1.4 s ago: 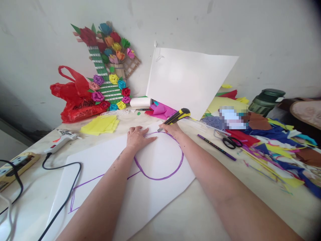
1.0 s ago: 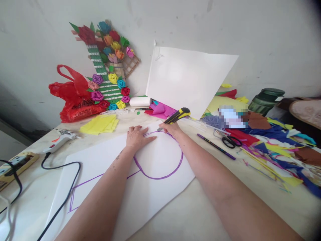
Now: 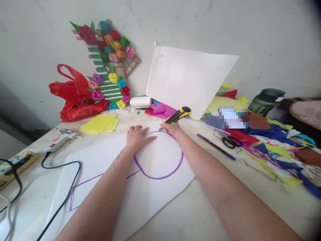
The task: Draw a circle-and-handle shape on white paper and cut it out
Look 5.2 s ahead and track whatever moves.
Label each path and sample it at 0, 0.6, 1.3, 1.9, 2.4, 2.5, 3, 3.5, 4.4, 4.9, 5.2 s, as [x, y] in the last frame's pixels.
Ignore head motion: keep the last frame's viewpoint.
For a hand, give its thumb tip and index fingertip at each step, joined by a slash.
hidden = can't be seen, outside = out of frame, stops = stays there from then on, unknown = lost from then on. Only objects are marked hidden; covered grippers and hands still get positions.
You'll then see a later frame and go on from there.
left hand: [156, 136]/[149, 130] [156, 137]/[148, 130] [156, 137]/[148, 130] [162, 139]/[153, 128] stops

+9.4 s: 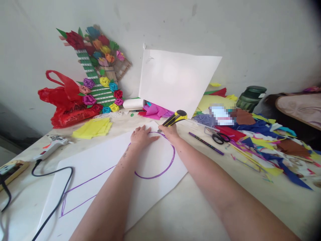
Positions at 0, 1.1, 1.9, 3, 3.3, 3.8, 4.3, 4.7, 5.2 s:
yellow and black utility knife: [174, 120] [175, 119] [176, 120] [179, 120] [178, 120] [179, 108] [180, 118] [181, 122] [183, 125]
right hand: [160, 126]/[163, 127] [161, 126]/[164, 129] [162, 126]/[164, 129] [164, 127]/[167, 130] [165, 127]/[167, 130] [168, 121]/[172, 123] [162, 120]/[166, 123] [164, 122]/[169, 125] [166, 123]/[171, 126]

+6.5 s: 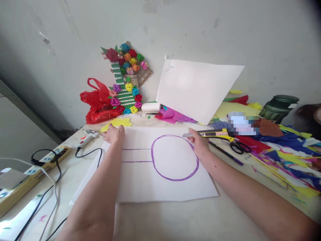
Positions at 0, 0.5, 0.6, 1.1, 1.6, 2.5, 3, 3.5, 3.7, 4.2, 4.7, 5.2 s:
yellow and black utility knife: [209, 135] [212, 136] [212, 131] [210, 132] [199, 128] [194, 125] [191, 127] stops
left hand: [121, 127]/[112, 125] [135, 126]/[126, 123] [140, 126]/[131, 121] [172, 141]/[163, 129] [172, 144]/[162, 132] [151, 123]/[154, 123] [152, 123]/[154, 126] unknown
right hand: [190, 129]/[194, 131] [191, 129]/[194, 134] [192, 126]/[193, 130] [192, 127]/[195, 132] [182, 126]/[186, 131] [177, 128]/[181, 131] [175, 129]/[178, 133] stops

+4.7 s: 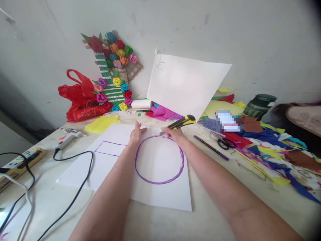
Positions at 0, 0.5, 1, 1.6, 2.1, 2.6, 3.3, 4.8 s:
left hand: [137, 121]/[147, 128] [137, 121]/[147, 129] [137, 121]/[147, 128] [138, 121]/[147, 128] [157, 133]/[149, 126] [162, 141]/[156, 130] stops

